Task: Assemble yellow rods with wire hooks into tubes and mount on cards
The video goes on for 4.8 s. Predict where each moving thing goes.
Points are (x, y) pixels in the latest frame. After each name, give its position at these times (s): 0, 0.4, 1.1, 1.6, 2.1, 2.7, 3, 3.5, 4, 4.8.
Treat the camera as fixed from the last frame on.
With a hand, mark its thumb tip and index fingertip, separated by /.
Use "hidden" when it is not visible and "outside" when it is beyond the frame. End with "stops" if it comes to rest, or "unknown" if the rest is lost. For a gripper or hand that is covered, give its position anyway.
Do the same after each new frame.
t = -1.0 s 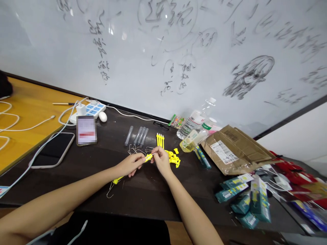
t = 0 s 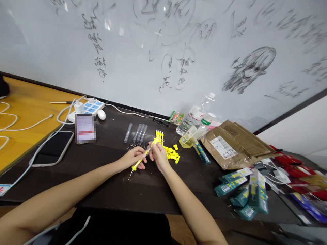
yellow rod assembly with clear tube and wire hook: (146, 154) (158, 150) (158, 150) (162, 149) (159, 150) (162, 150) (161, 149) (159, 150) (148, 149) (144, 151)
left hand: (147, 155)/(145, 155) (149, 167)/(150, 159) (148, 166)/(150, 157) (148, 166)/(151, 154) (148, 166)/(151, 149) (148, 167)/(152, 149) (148, 166)/(152, 148) (148, 169)/(152, 150) (147, 160)/(148, 148) (144, 155)/(147, 145)
right hand: (154, 144)/(150, 144) (166, 139)/(160, 139) (166, 139)/(160, 140) (175, 137)/(168, 138) (169, 138)/(162, 139) (173, 137)/(166, 138) (170, 138)/(163, 138) (169, 139)/(162, 140) (160, 141)/(153, 147) (162, 142)/(161, 136)

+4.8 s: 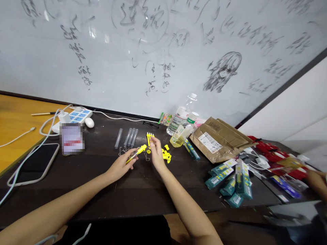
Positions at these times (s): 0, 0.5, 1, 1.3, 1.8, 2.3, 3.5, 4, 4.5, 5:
yellow rod assembly with clear tube and wire hook: (135, 155) (136, 158) (130, 152) (125, 151) (119, 147) (118, 143) (122, 149) (126, 154) (126, 154) (118, 159)
teal and white packaging box: (243, 179) (244, 179) (200, 165) (169, 155) (131, 156) (135, 152) (137, 155) (148, 164) (152, 160) (155, 165)
left hand: (135, 160)/(138, 149) (136, 162)/(140, 152) (132, 156)/(133, 147) (129, 153)/(128, 149) (123, 146)/(122, 147) (123, 146)/(120, 148) (126, 150)/(127, 145) (131, 157)/(131, 154) (131, 155)/(130, 155) (125, 160)/(126, 159)
right hand: (152, 144)/(151, 138) (231, 160)/(239, 162) unknown

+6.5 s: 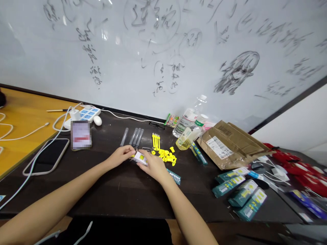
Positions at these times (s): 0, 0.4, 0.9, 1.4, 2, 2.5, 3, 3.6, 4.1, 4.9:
teal and white packaging box: (155, 167) (157, 165) (156, 168) (156, 166) (158, 170) (139, 153) (138, 154) (142, 151) (144, 147) (142, 147)
left hand: (136, 151)/(133, 154) (134, 151)/(135, 150) (135, 157)/(136, 158) (135, 155)/(135, 156) (136, 161)/(137, 163) (121, 137)/(120, 140) (121, 141)/(119, 147) (120, 151)/(121, 153) (118, 143)/(116, 145) (117, 136)/(117, 137)
right hand: (140, 164)/(139, 151) (142, 160)/(143, 151) (140, 164)/(140, 153) (141, 163)/(142, 152) (137, 167)/(138, 155) (142, 164)/(144, 154) (145, 161)/(145, 152) (171, 141)/(160, 148) (163, 148)/(159, 146) (157, 153)/(154, 149)

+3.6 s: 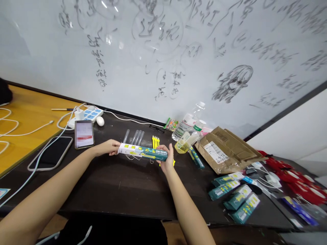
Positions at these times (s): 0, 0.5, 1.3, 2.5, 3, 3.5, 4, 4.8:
left hand: (122, 151)/(123, 153) (120, 143)/(118, 144) (120, 136)/(119, 137) (123, 144)/(123, 145) (124, 139)/(123, 140) (125, 139)/(125, 141) (126, 137)/(124, 139) (125, 139)/(125, 134)
right hand: (171, 143)/(161, 150) (163, 150)/(159, 147) (158, 154)/(155, 150) (150, 164)/(148, 155) (150, 164)/(149, 155) (151, 163)/(151, 154) stops

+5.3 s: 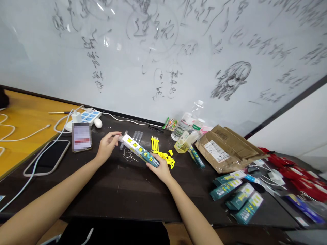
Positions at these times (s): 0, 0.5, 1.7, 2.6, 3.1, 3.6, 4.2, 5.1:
left hand: (119, 137)/(121, 134) (121, 138)/(121, 138) (120, 138)/(122, 138) (123, 139)/(122, 135) (121, 140)/(128, 135) (122, 139)/(127, 135) (128, 148)/(128, 136) (126, 143)/(126, 140)
right hand: (148, 164)/(148, 156) (148, 165)/(148, 156) (148, 166)/(149, 158) (148, 165)/(148, 156) (148, 166)/(147, 156) (148, 166)/(147, 157) (149, 166)/(148, 157) (159, 156)/(154, 158)

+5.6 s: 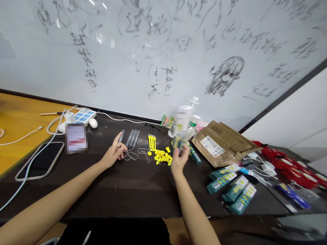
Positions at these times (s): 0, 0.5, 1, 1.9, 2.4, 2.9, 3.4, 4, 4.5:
teal and white packaging box: (181, 129) (205, 143) (195, 152) (198, 154) stops
yellow plastic rod: (155, 142) (155, 142) (155, 142) (155, 142) (154, 141) (136, 158) (135, 154) (125, 149) (126, 151)
left hand: (124, 147)/(121, 132) (124, 150)/(127, 149) (124, 151)/(126, 151) (121, 148)/(123, 147) (123, 149)/(125, 149) (132, 158)/(138, 153) (130, 156)/(135, 153) (126, 150)/(126, 150) (127, 149)/(127, 151)
right hand: (176, 148)/(180, 143) (206, 152)/(213, 150) (201, 154)/(204, 152) (151, 151)/(148, 149) (153, 141)/(156, 137) (137, 157)/(138, 158) (163, 147)/(161, 146) (160, 155)/(158, 154) (156, 151)/(158, 150)

